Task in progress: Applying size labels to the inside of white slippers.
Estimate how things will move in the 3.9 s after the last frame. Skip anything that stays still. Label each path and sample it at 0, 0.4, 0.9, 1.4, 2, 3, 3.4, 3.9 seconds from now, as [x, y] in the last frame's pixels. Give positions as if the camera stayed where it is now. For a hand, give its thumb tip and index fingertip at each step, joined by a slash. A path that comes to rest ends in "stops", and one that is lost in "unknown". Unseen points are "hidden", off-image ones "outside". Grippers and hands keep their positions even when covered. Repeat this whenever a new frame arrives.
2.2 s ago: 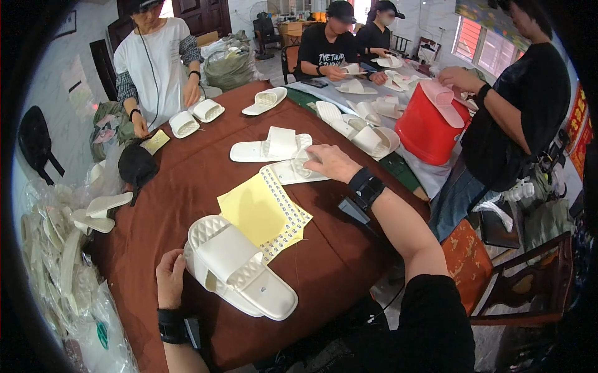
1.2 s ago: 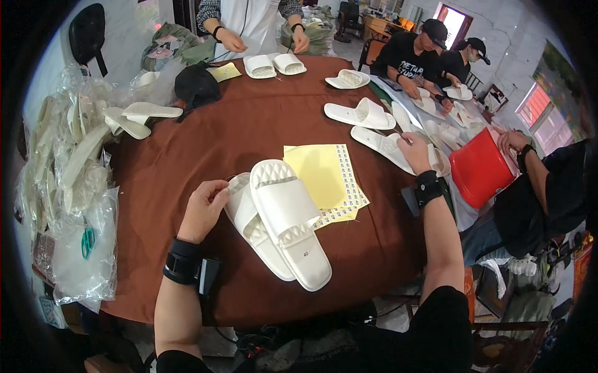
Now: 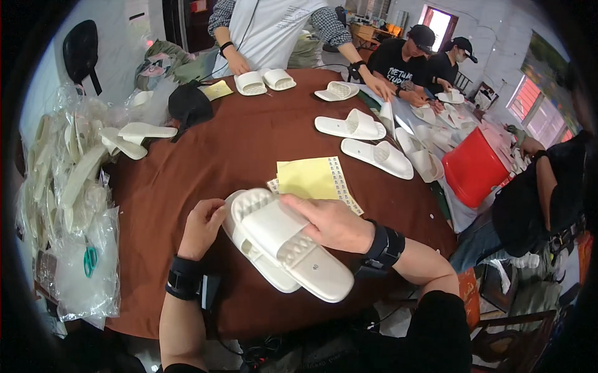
white slipper with size 40 label: [291, 242] [297, 235] [315, 219] [371, 72] [330, 153] stops
white slipper: [258, 257] [258, 257] [256, 258] [294, 132] [342, 122] [325, 129] stops
left hand: [222, 209]/[222, 203] [220, 206]/[222, 202] [217, 200]/[224, 202] [213, 202]/[219, 202] [211, 205]/[216, 205] [199, 205]/[204, 206] [192, 206]/[196, 205] [194, 207]/[199, 206]
right hand: [304, 224]/[287, 195] [305, 191]/[288, 172] [326, 164]/[310, 139] [382, 60]/[368, 51] [347, 152]/[349, 143] [347, 164]/[350, 157] [337, 169]/[336, 161] [336, 174]/[334, 168]

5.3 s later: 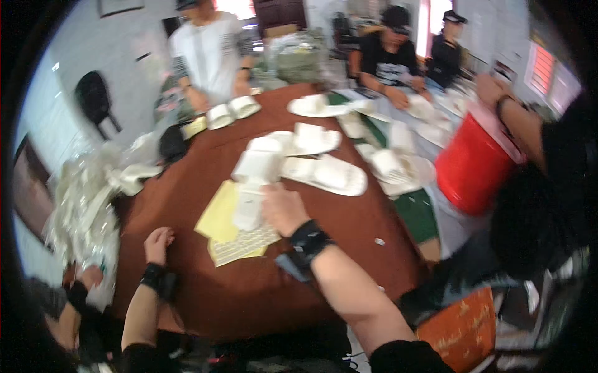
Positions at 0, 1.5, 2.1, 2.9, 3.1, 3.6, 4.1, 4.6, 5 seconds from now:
white slipper: [123, 183] [128, 181] [130, 180] [112, 159] [119, 181] [168, 253] [197, 288] [172, 221] [178, 198]
white slipper: [141, 172] [141, 172] [141, 172] [137, 195] [129, 219] [129, 236] [130, 253] stops
left hand: [164, 231]/[168, 229] [149, 187]/[144, 184] [135, 189]/[134, 188] [93, 179]/[96, 169] [91, 203]/[95, 195] [126, 298]/[127, 291] [139, 313]/[144, 312] [121, 249]/[131, 236] [159, 256]/[164, 249]
right hand: [265, 203]/[267, 197] [293, 203]/[285, 189] [294, 205]/[288, 191] [283, 203]/[278, 189] [284, 203]/[278, 190] [282, 192]/[278, 184] [230, 247]/[208, 227] [201, 229]/[203, 226] [194, 205]/[198, 205]

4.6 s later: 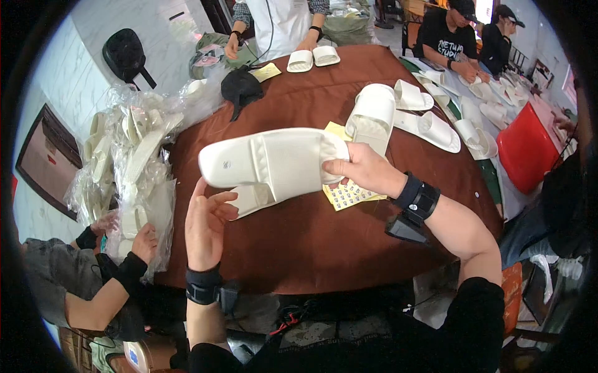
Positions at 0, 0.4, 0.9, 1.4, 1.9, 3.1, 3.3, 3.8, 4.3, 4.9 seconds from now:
white slipper: [274, 160] [279, 135] [270, 143] [270, 143] [273, 144] [262, 181] [264, 194] [258, 186] stops
white slipper: [250, 199] [250, 199] [278, 184] [306, 181] [304, 181] [300, 188] [305, 186] stops
left hand: [199, 197]/[209, 182] [245, 205]/[248, 197] [282, 193]/[289, 184] [287, 171]/[290, 150] [247, 165]/[245, 154] [261, 217]/[261, 208] [268, 237]/[269, 226] [285, 205]/[289, 195] [290, 214]/[298, 208] [291, 215]/[299, 208]
right hand: [326, 167]/[320, 165] [312, 141]/[309, 143] [322, 133]/[321, 126] [369, 154]/[364, 149] [336, 190]/[326, 176] [306, 172]/[302, 145] [308, 164]/[304, 140] [341, 176]/[334, 174] [346, 188]/[334, 183] [347, 186]/[334, 181]

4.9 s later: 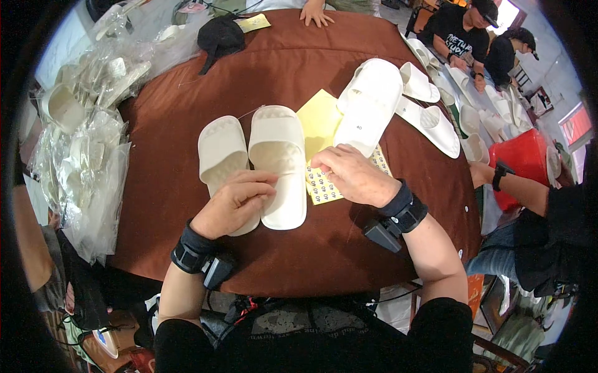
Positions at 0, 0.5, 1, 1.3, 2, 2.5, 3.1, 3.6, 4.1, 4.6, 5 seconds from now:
small size label sticker: hidden hidden [299, 171] [268, 186] [282, 198] [285, 200] [285, 199] [286, 198] [289, 194] [282, 191] [283, 188]
left hand: [260, 200]/[271, 193] [260, 199]/[271, 192] [262, 197]/[269, 186] [269, 195]/[272, 186] [274, 200]/[274, 195] [277, 207]/[280, 195] [277, 206]/[281, 194] [277, 201]/[278, 193] [274, 196]/[272, 193] stops
right hand: [331, 172]/[317, 164] [331, 172]/[318, 163] [326, 183]/[313, 163] [308, 204]/[291, 188] [294, 195]/[289, 180] [293, 197]/[289, 189] [295, 197]/[289, 187] [293, 198]/[292, 190] [300, 193]/[291, 186] stops

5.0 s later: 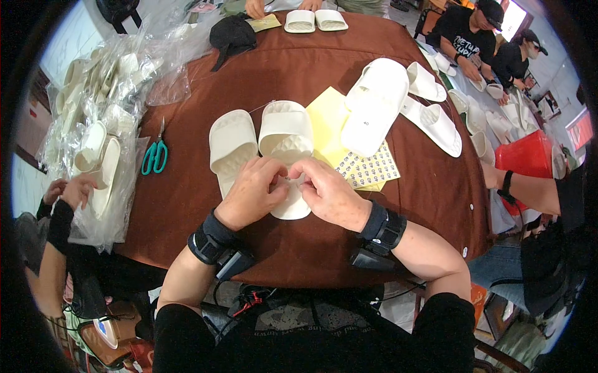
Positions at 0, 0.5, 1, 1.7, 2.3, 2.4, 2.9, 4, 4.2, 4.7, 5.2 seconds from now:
white slipper: [234, 149] [234, 149] [234, 149] [234, 149] [234, 149] [234, 149] [234, 149] [242, 180] [245, 189] stops
left hand: [281, 185]/[281, 176] [279, 183]/[281, 182] [282, 181]/[280, 181] [275, 179]/[277, 171] [263, 170]/[265, 161] [257, 166]/[260, 158] [217, 146]/[218, 140] [220, 146]/[218, 136] [227, 147]/[227, 142] stops
right hand: [305, 185]/[295, 175] [307, 183]/[297, 177] [305, 183]/[295, 179] [305, 185]/[290, 180] [309, 185]/[293, 178] [308, 188]/[293, 183] [318, 181]/[301, 177] [326, 174]/[316, 174] [330, 160]/[319, 154] [298, 147]/[272, 128] [292, 133]/[270, 114]

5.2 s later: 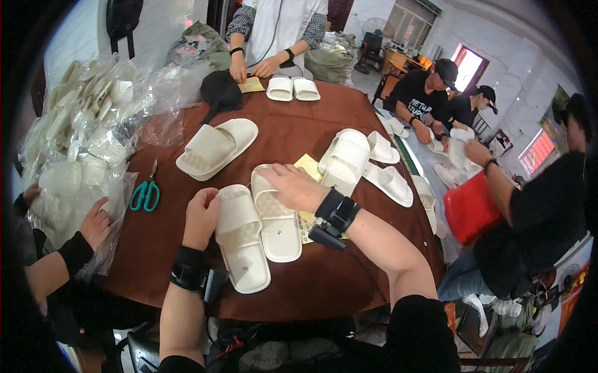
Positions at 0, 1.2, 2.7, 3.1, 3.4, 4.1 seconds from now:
white slipper: [216, 146] [216, 147] [234, 200] [235, 218] [219, 241] [228, 241]
white slipper with size 43 label: [220, 166] [225, 163] [306, 189] [335, 199] [346, 222] [280, 233]
left hand: [216, 198]/[217, 193] [188, 165]/[190, 170] [192, 219]/[199, 189] [169, 211]/[172, 187] [170, 193]/[176, 185] [198, 194]/[201, 190]
right hand: [275, 192]/[258, 174] [418, 155]/[421, 138] [353, 188]/[342, 165] [383, 184]/[378, 161] [384, 168]/[373, 158] [277, 175]/[271, 168]

